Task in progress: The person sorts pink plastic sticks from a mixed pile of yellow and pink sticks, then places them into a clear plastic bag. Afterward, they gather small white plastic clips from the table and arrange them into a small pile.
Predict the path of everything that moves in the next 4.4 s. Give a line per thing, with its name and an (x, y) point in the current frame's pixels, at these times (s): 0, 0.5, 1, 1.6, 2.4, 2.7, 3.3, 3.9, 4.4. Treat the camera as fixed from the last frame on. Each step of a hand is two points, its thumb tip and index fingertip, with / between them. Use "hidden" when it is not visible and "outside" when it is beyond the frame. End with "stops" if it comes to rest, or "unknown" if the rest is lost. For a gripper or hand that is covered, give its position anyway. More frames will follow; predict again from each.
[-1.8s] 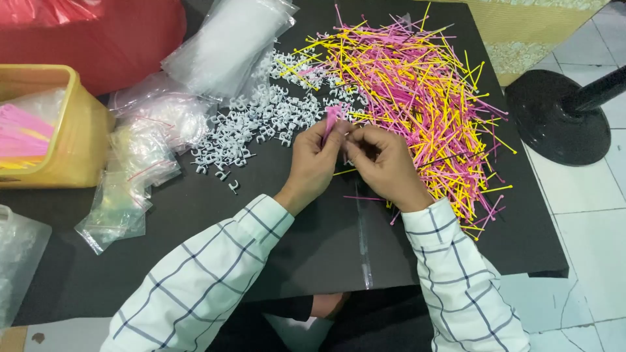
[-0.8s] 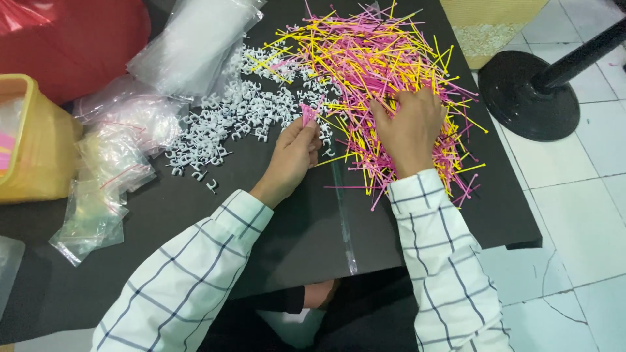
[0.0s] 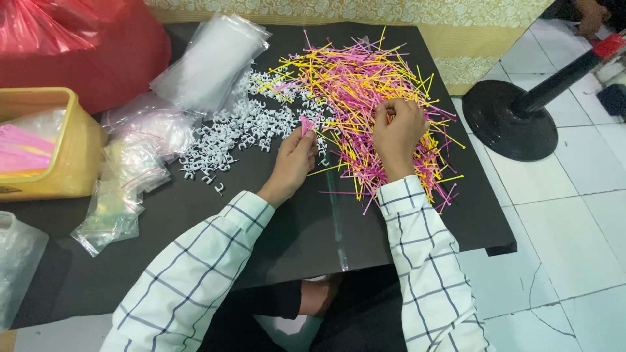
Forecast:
bundle of pink plastic sticks: (306, 127) (306, 128) (301, 132) (302, 135) (341, 120) (339, 120) (326, 121) (320, 122) (321, 120)
left hand: (310, 133)/(317, 144) (312, 133)/(318, 142) (311, 136)/(316, 144) (312, 138)/(319, 145) (354, 119)/(363, 117) (353, 119)/(361, 115) (345, 118)/(347, 119) (323, 116)/(332, 123) (327, 117)/(337, 118)
right hand: (381, 107)/(381, 110) (393, 104)/(390, 103) (360, 124)/(374, 123) (388, 104)/(384, 110) (395, 102)/(391, 100) (382, 105)/(377, 105) (352, 128)/(348, 130) (361, 116)/(360, 111) (339, 123)/(336, 116)

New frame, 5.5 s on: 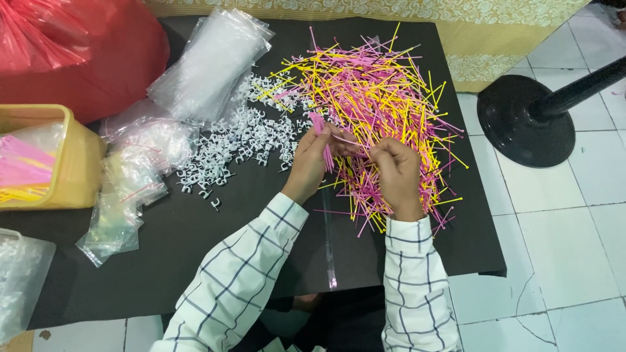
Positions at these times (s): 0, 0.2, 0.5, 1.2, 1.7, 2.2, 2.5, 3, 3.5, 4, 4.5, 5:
bundle of pink plastic sticks: (322, 135) (348, 148) (364, 162) (346, 147) (333, 138) (317, 130) (316, 131) (325, 136) (324, 141) (343, 148) (346, 145) (330, 126)
left hand: (323, 126)/(336, 134) (352, 150)/(365, 163) (363, 171)/(374, 180) (357, 144)/(354, 162) (344, 135)/(347, 146) (328, 141)/(328, 134) (327, 141)/(328, 133) (337, 137)/(346, 134) (351, 139)/(353, 130) (361, 161)/(364, 158) (364, 160)/(372, 153) (338, 127)/(350, 135)
right hand: (374, 149)/(370, 163) (392, 150)/(391, 169) (380, 153)/(379, 174) (363, 145)/(357, 131) (350, 155)/(343, 135) (366, 162)/(366, 152) (364, 157)/(367, 152) (370, 141)/(369, 141) (353, 160)/(352, 164) (359, 143)/(363, 129) (381, 134)/(390, 121) (395, 122)/(398, 116)

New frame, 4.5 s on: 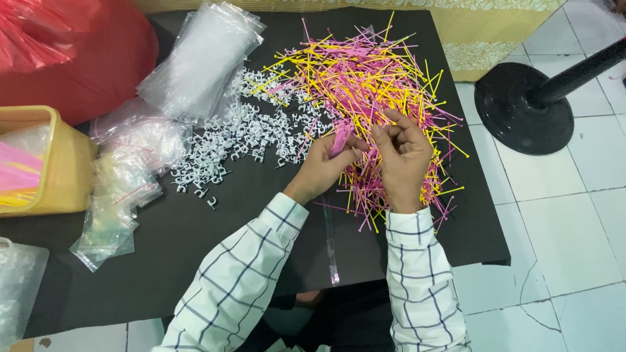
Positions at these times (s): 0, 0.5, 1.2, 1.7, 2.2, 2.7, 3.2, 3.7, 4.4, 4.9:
bundle of pink plastic sticks: (340, 139) (324, 120) (312, 117) (314, 116) (312, 116) (328, 117) (335, 127) (344, 122) (303, 119) (287, 103)
left hand: (358, 154)/(367, 146) (332, 121)/(344, 129) (320, 118)/(333, 118) (323, 118)/(336, 120) (322, 117)/(336, 117) (349, 125)/(353, 118) (351, 127)/(354, 141) (354, 124)/(362, 140) (330, 113)/(342, 127) (298, 91)/(311, 104)
right hand: (374, 126)/(383, 112) (389, 113)/(391, 108) (368, 122)/(375, 119) (362, 124)/(374, 116) (371, 122)/(373, 123) (367, 107)/(371, 122) (359, 112)/(360, 123) (387, 99)/(366, 84) (380, 112)/(330, 109) (355, 106)/(366, 86)

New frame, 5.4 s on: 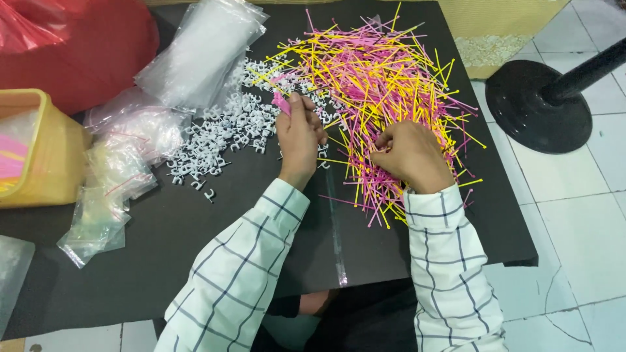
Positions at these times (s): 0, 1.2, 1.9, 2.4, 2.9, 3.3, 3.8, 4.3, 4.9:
bundle of pink plastic sticks: (284, 106) (343, 125) (330, 119) (330, 116) (332, 118) (334, 113) (345, 124) (337, 120) (337, 118)
left hand: (288, 95)/(311, 107) (370, 135)/(373, 135) (356, 123)/(355, 129) (359, 126)/(356, 129) (361, 118)/(363, 122) (344, 110)/(359, 119) (358, 128)/(370, 135) (348, 121)/(359, 128) (348, 120)/(360, 127)
right hand: (374, 158)/(381, 150) (369, 121)/(370, 127) (383, 106)/(386, 116) (373, 122)/(369, 126) (359, 129)/(350, 134) (355, 131)/(352, 134) (388, 102)/(365, 94) (383, 161)/(397, 168) (380, 147)/(394, 150)

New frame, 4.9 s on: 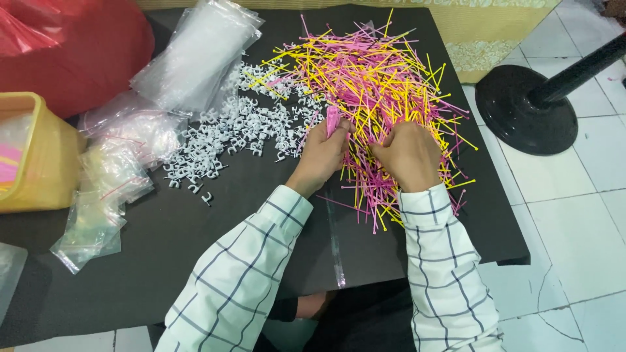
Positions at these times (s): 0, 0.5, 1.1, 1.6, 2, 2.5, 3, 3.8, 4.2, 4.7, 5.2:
bundle of pink plastic sticks: (333, 121) (334, 123) (362, 145) (335, 118) (324, 113) (340, 127) (342, 131) (331, 123) (327, 119) (326, 117) (303, 123)
left hand: (344, 123)/(355, 130) (343, 125)/(353, 131) (357, 149)/(367, 132) (335, 118)/(345, 127) (328, 113)/(344, 120) (358, 127)/(360, 133) (366, 138)/(369, 140) (350, 120)/(362, 128) (337, 117)/(349, 126) (336, 111)/(349, 122) (306, 98)/(306, 107)
right hand: (375, 149)/(388, 152) (391, 144)/(395, 145) (386, 144)/(383, 144) (364, 185)/(375, 183) (379, 170)/(383, 169) (387, 127)/(391, 133) (383, 125)/(387, 134) (374, 138)/(370, 141) (385, 110)/(387, 110) (345, 141)/(346, 143) (385, 113)/(377, 92)

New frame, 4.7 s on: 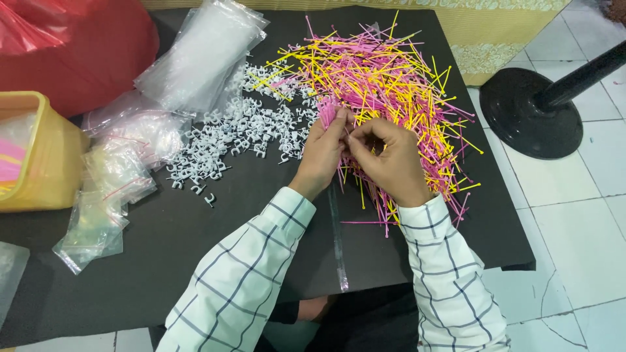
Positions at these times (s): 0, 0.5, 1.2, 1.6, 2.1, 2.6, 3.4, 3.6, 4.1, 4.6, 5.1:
bundle of pink plastic sticks: (330, 115) (307, 121) (287, 105) (285, 121) (281, 113) (320, 126) (297, 115) (319, 115) (337, 131) (337, 152) (327, 119)
single pink plastic stick: hidden (335, 185) (335, 185) (322, 183) (328, 167) hidden hidden hidden hidden hidden hidden
left hand: (341, 109)/(353, 120) (310, 95)/(310, 105) (305, 83)/(306, 113) (270, 89)/(293, 111) (275, 87)/(298, 107) (322, 107)/(339, 130) (292, 76)/(301, 111) (317, 86)/(327, 118) (358, 107)/(349, 133) (364, 137)/(355, 143) (338, 108)/(346, 129)
right hand: (349, 139)/(350, 141) (391, 111)/(382, 90) (337, 129)/(341, 110) (330, 186)/(328, 179) (334, 172)/(341, 172) (342, 138)/(344, 142) (367, 111)/(379, 91) (382, 108)/(364, 144) (324, 181)/(379, 68) (332, 188)/(332, 118) (386, 112)/(391, 105)

